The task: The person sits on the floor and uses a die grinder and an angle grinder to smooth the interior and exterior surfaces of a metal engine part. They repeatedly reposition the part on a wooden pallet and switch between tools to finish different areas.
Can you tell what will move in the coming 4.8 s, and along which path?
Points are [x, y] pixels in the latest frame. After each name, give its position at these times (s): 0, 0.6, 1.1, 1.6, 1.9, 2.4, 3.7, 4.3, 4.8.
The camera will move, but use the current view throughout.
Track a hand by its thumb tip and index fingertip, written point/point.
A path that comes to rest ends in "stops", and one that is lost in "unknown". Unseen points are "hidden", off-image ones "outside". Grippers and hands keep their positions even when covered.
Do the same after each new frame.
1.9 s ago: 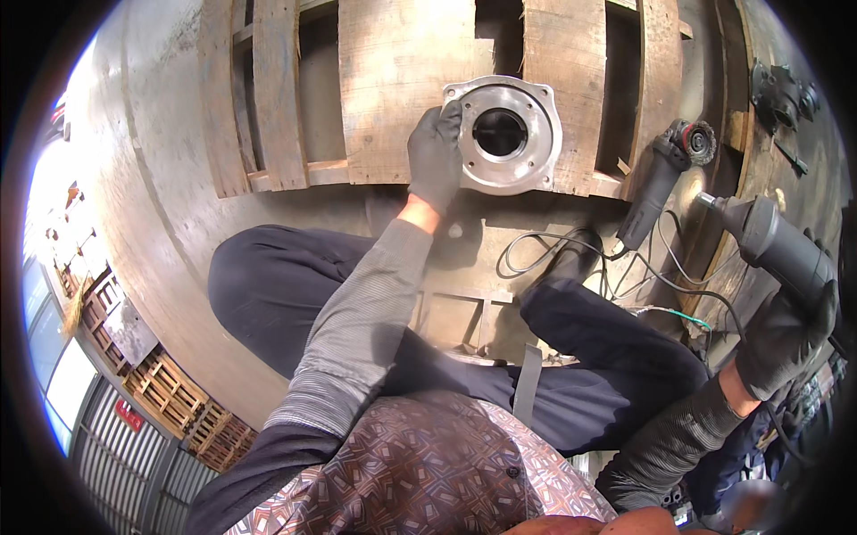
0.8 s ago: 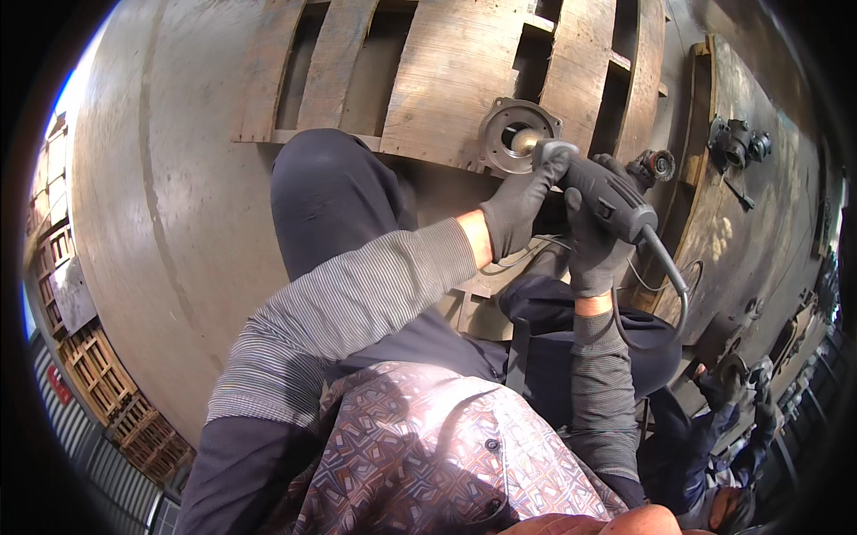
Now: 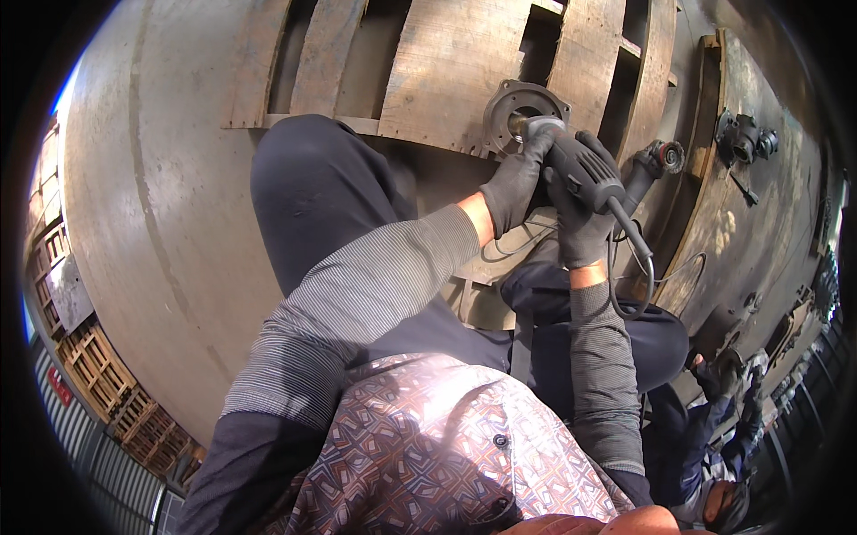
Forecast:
long gray die grinder: [578, 163] [578, 158] [587, 161] [594, 162] [599, 162] [604, 163] [589, 170] [591, 172] [596, 173]
left hand: [552, 129]/[565, 138] [546, 124]/[567, 133] [557, 128]/[571, 135] [558, 132]/[567, 143] [569, 133]/[585, 149] [578, 134]/[595, 163] [569, 148]/[584, 167] [568, 142]/[591, 160] [579, 153]/[601, 173]
right hand: [549, 174]/[593, 141] [547, 168]/[589, 133] [558, 164]/[596, 131] [559, 165]/[602, 133] [567, 162]/[610, 134] [576, 166]/[609, 137] [559, 175]/[592, 138] [559, 179]/[596, 140] [569, 183]/[601, 148]

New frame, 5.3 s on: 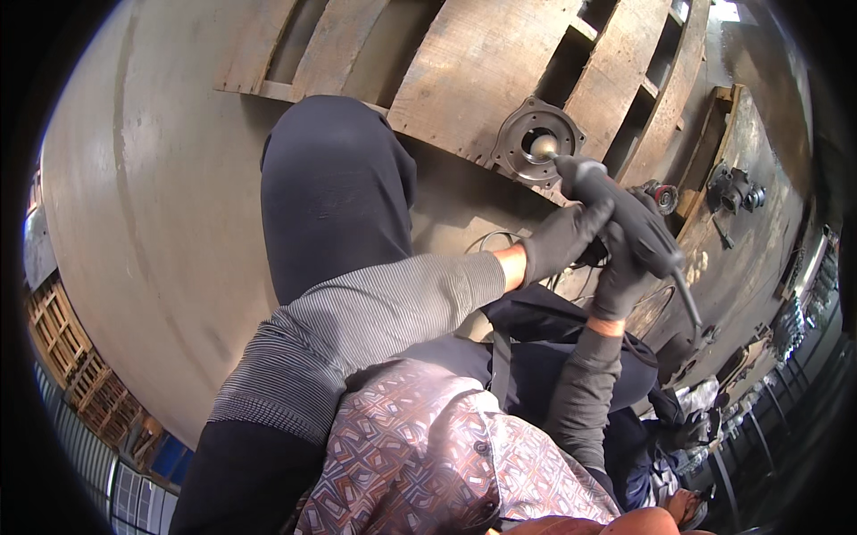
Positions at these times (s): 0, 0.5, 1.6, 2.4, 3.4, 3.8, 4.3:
flanged metal engine part: [538, 142] [538, 142] [544, 116] [526, 183] [570, 162] stops
long gray die grinder: [624, 214] [771, 269] [745, 260] [743, 247] [696, 245] [677, 227] [670, 215]
left hand: [609, 200]/[614, 238] [539, 217]/[530, 201] [570, 153]/[544, 134] [548, 147]/[543, 147] [593, 202]/[575, 191] [660, 221]/[652, 242] [659, 200]/[672, 227]
right hand: [616, 225]/[652, 201] [765, 323]/[774, 307] [733, 296]/[757, 294] [734, 287]/[756, 279] [702, 258]/[716, 245] [668, 231]/[696, 214] [662, 221]/[693, 202]

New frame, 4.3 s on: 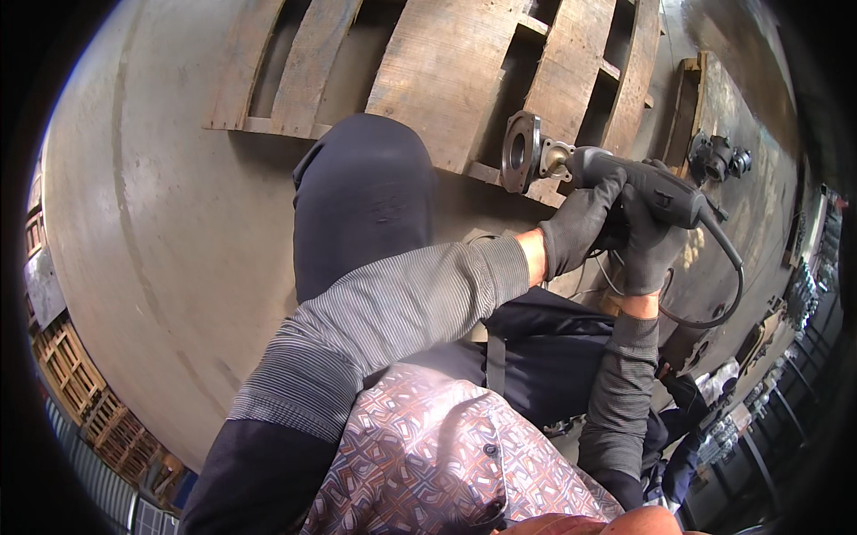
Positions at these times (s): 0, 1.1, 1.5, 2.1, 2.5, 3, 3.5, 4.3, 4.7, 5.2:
long gray die grinder: [635, 182] [632, 179] [638, 181] [630, 178] [615, 174] [626, 177] [613, 174] [618, 174] [643, 183] [614, 175]
left hand: [618, 166]/[642, 195] [612, 168]/[637, 192] [619, 171]/[641, 195] [609, 168]/[633, 190] [608, 166]/[633, 189] [612, 168]/[637, 193] [599, 159]/[628, 189] [607, 161]/[634, 192] [621, 166]/[642, 195] [594, 160]/[624, 187]
right hand: [626, 188]/[658, 165] [623, 183]/[654, 160] [631, 189]/[661, 166] [618, 182]/[650, 159] [618, 182]/[648, 159] [622, 182]/[654, 161] [615, 182]/[647, 162] [615, 178]/[646, 160] [629, 181]/[660, 164] [605, 182]/[635, 161]

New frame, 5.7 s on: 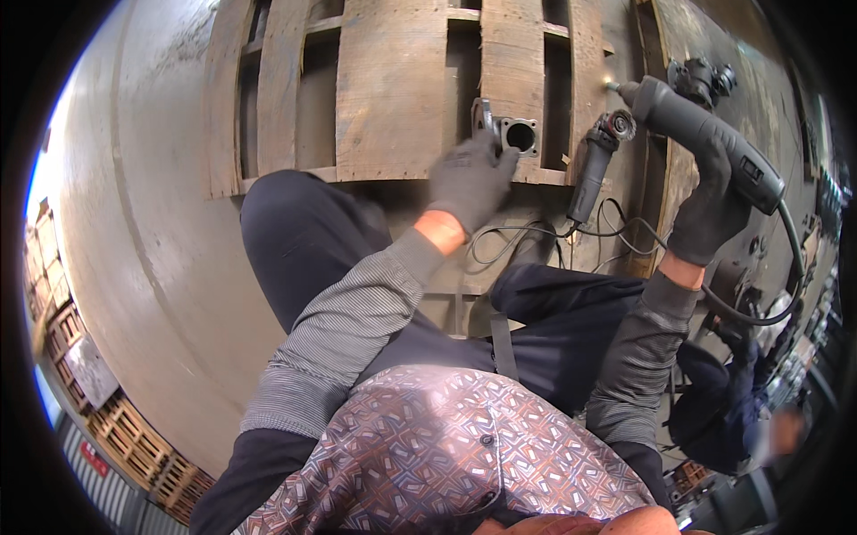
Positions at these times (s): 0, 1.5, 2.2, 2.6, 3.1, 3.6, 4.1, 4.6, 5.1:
flanged metal engine part: [506, 134] [527, 189] [510, 174] [495, 135] [501, 147] [492, 141] stops
long gray die grinder: [700, 135] [693, 136] [685, 132] [681, 132] [650, 138] [594, 146] [564, 153] [588, 154] [592, 155]
left hand: [521, 157]/[497, 147] [497, 206]/[504, 155] [476, 198]/[466, 152] [481, 158]/[471, 132] [492, 177]/[478, 141] [549, 176]/[561, 204] [577, 171]/[587, 170] [596, 197]/[604, 180] [601, 215]/[606, 182]
right hand: [705, 152]/[713, 137] [704, 184]/[711, 148] [694, 162]/[701, 137] [692, 146]/[695, 135] [663, 151]/[673, 135] [585, 157]/[618, 117] [564, 162]/[585, 125] [574, 162]/[595, 119] [586, 159]/[605, 122]

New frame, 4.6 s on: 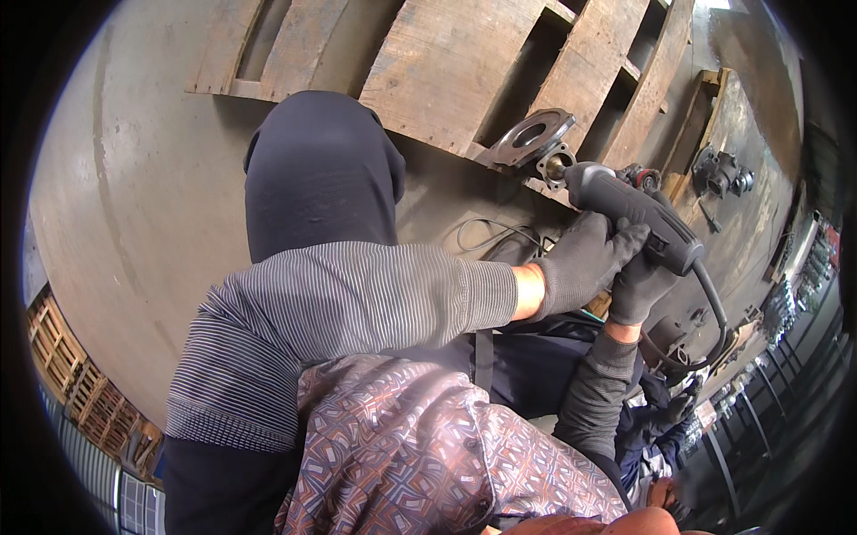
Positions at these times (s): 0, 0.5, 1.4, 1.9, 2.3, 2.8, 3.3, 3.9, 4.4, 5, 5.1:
long gray die grinder: [632, 214] [634, 215] [642, 221] [636, 215] [633, 209] [632, 209] [635, 216] [637, 217] [641, 220] [628, 208] [650, 224]
left hand: [619, 250]/[628, 237] [614, 265]/[627, 237] [619, 277]/[630, 247] [631, 245]/[620, 246] [625, 241]/[622, 238] [607, 240]/[617, 233] [620, 255]/[618, 250] [632, 254]/[628, 230] [624, 272]/[621, 244] [617, 259]/[622, 237] [636, 261]/[631, 252]
right hand: [624, 220]/[657, 193] [636, 224]/[664, 200] [640, 230]/[670, 205] [630, 222]/[664, 196] [625, 220]/[656, 195] [625, 215]/[660, 191] [624, 218]/[660, 193] [628, 222]/[661, 196] [633, 223]/[664, 198] [622, 220]/[653, 192] [644, 229]/[673, 204]

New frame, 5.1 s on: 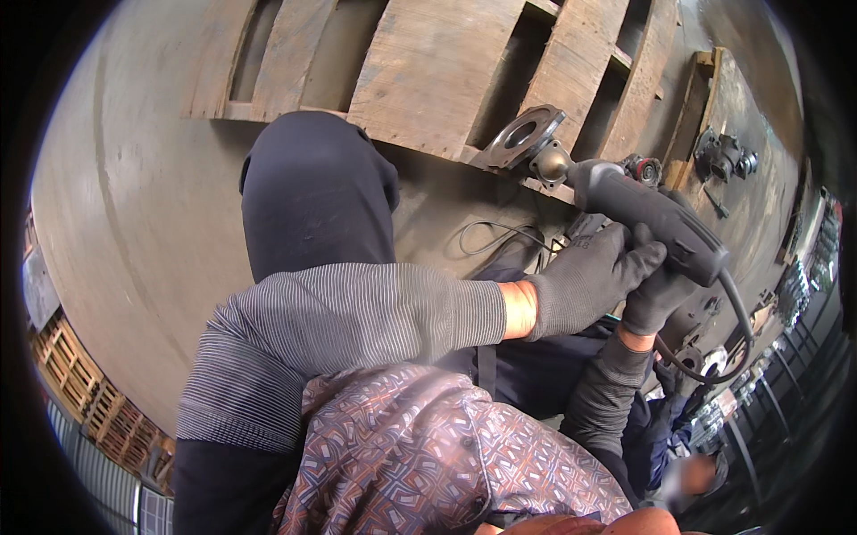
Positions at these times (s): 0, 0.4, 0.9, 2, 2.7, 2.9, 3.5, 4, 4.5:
flanged metal engine part: [534, 146] [534, 146] [537, 140] [523, 123] [538, 138] stops
long gray die grinder: [648, 217] [734, 229] [733, 245] [708, 238] [655, 199] [658, 191] [646, 195] [648, 188] [648, 189]
left hand: [636, 256]/[631, 247] [502, 171]/[501, 135] [516, 142]/[516, 129] [525, 107]/[508, 101] [656, 199]/[633, 225] [645, 201]/[629, 219] [641, 204]/[615, 214] [609, 220]/[614, 207] [621, 230]/[629, 208]
right hand: [642, 222]/[671, 194] [738, 271]/[748, 254] [729, 266]/[745, 256] [714, 247]/[720, 237] [642, 201]/[673, 182] [647, 201]/[683, 183] [635, 200]/[666, 177] [643, 198]/[667, 177] [642, 195]/[673, 175]

